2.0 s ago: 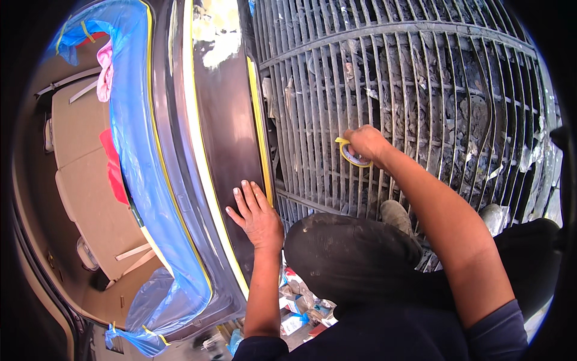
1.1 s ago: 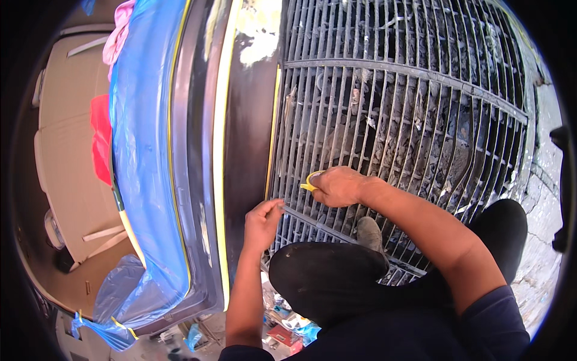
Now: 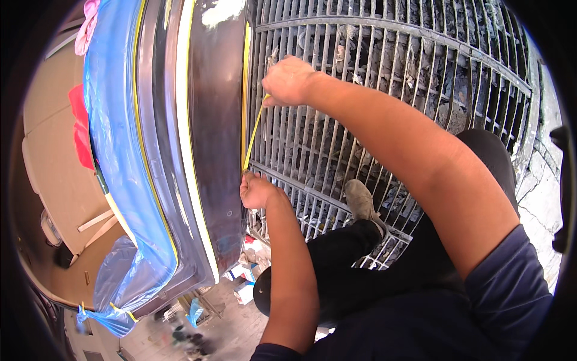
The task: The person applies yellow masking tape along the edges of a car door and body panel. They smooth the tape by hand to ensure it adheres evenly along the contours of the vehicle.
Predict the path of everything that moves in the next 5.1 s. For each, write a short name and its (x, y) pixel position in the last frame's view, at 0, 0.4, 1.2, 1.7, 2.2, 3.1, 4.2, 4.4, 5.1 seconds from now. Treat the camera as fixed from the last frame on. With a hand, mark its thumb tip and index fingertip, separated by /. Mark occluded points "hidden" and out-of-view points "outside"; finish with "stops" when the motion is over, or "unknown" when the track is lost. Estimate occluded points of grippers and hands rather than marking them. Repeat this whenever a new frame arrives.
roll of yellow masking tape: (269, 94) (259, 94) (252, 94) (249, 95) (250, 93) (256, 45) (267, 38) (266, 26) (274, 42)
left hand: (247, 172)/(247, 171) (246, 171)/(247, 173) (243, 172)/(250, 175) (245, 137)/(265, 148) (242, 107)/(265, 114) (242, 70)/(269, 78) (245, 54)/(269, 61) (246, 52)/(270, 61) (249, 35)/(273, 41)
right hand: (271, 106)/(282, 93) (254, 104)/(273, 94) (248, 103)/(264, 92) (250, 102)/(261, 91) (255, 100)/(260, 90) (256, 51)/(269, 48) (263, 45)/(279, 36) (264, 32)/(281, 28) (284, 12)/(297, 22)

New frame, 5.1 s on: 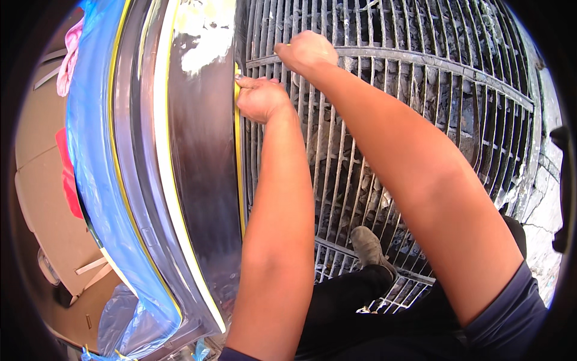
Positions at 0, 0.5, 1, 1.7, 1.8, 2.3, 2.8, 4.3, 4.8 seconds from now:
roll of yellow masking tape: (267, 84) (273, 96) (272, 81) (273, 75) (272, 76) (269, 62) (267, 153) (265, 226) (266, 260)
left hand: (239, 76)/(266, 82) (139, 170)/(130, 158) (140, 162)/(133, 152) (141, 161)/(135, 152) (140, 161)/(135, 153) (138, 160)/(135, 153) (140, 156)/(137, 150) (139, 156)/(137, 151) unknown
right hand: (276, 48)/(291, 59) (268, 98)/(268, 90) (249, 85)/(248, 75) (250, 80)/(247, 76) (250, 81)/(251, 78) (250, 74)/(257, 73) (248, 155)/(257, 157) (253, 233)/(258, 235) (246, 244)/(249, 248)

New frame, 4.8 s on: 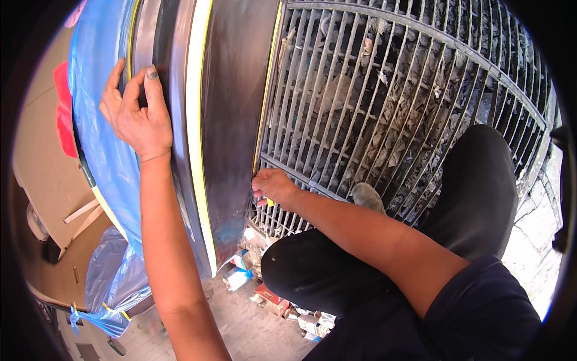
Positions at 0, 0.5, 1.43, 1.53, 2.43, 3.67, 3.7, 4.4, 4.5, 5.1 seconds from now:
roll of yellow masking tape: (269, 200) (271, 198) (270, 186) (283, 179) (522, 242) hidden hidden hidden hidden hidden
right hand: (249, 182)/(252, 186) (251, 179)/(253, 185) (256, 168)/(250, 167) (266, 163)/(260, 163) (522, 251)/(524, 236) unknown

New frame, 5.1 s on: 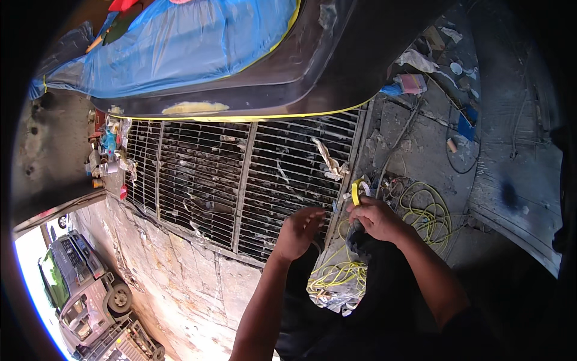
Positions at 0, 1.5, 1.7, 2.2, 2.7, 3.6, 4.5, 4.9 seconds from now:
roll of yellow masking tape: (359, 192) (318, 119) (318, 120) (319, 121) (319, 121) (321, 120) (333, 114) (335, 109)
left hand: (318, 221)/(321, 214) (280, 108)/(281, 108) (282, 108)/(282, 107) (283, 107)/(283, 106) (281, 107)/(281, 108) (297, 118)/(283, 109) (304, 120)/(287, 109) (305, 118)/(286, 111)
right hand: (360, 215)/(352, 216) (310, 117)/(312, 111) (310, 116)/(312, 111) (310, 117)/(312, 111) (310, 115)/(312, 110) (312, 115)/(314, 110) (320, 114)/(337, 112) (321, 109)/(338, 110)

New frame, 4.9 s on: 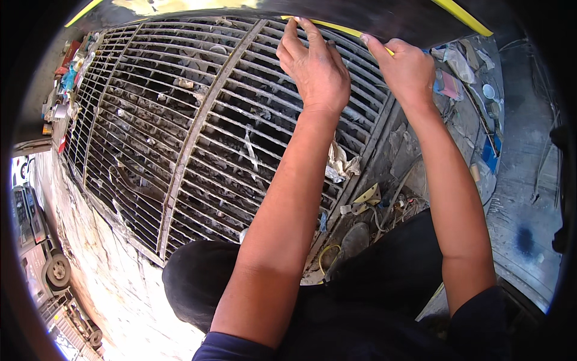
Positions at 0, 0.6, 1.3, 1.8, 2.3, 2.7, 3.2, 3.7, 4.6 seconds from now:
roll of yellow masking tape: (386, 51) (381, 50) (422, 66) (416, 58) (410, 54) (409, 51) (404, 57) (399, 62) (402, 81)
left hand: (330, 46)/(301, 18) (340, 32)/(317, 42) (331, 30)/(314, 47) (362, 38)/(338, 52) (389, 42)/(366, 50) (398, 43)/(375, 51) (400, 44)/(383, 55) (403, 43)/(383, 52) (392, 57)/(378, 71)
right hand: (364, 41)/(386, 58) (360, 38)/(379, 55) (411, 56)/(424, 70) (407, 50)/(414, 63) (404, 50)/(411, 58) (407, 50)/(409, 57) (408, 50)/(406, 54) (405, 48)/(401, 53) (406, 53)/(398, 60)

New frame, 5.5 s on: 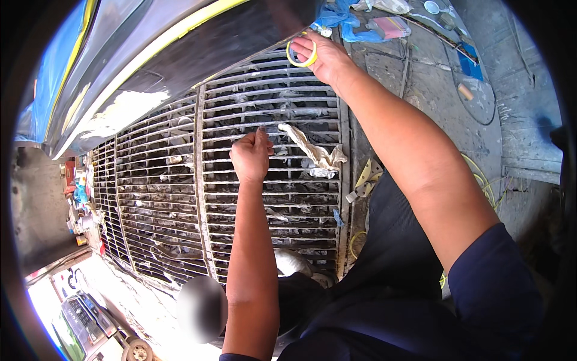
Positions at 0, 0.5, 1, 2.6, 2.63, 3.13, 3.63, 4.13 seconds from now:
roll of yellow masking tape: (302, 51) (302, 51) (304, 49) (311, 45) (311, 45) (308, 47) (311, 46) (292, 45)
left hand: (262, 126)/(268, 142) (269, 135)/(271, 145) (278, 137)/(281, 149) (283, 146)/(283, 158) (283, 145)/(284, 157) (282, 151)/(281, 159) (287, 148)/(286, 158) (288, 147)/(288, 158)
right hand: (308, 29)/(299, 32) (307, 28)/(300, 31) (307, 26)/(301, 29) (310, 26)/(307, 30) (310, 26)/(306, 29) (310, 28)/(307, 30) (308, 26)/(306, 30) (274, 42)/(280, 49)

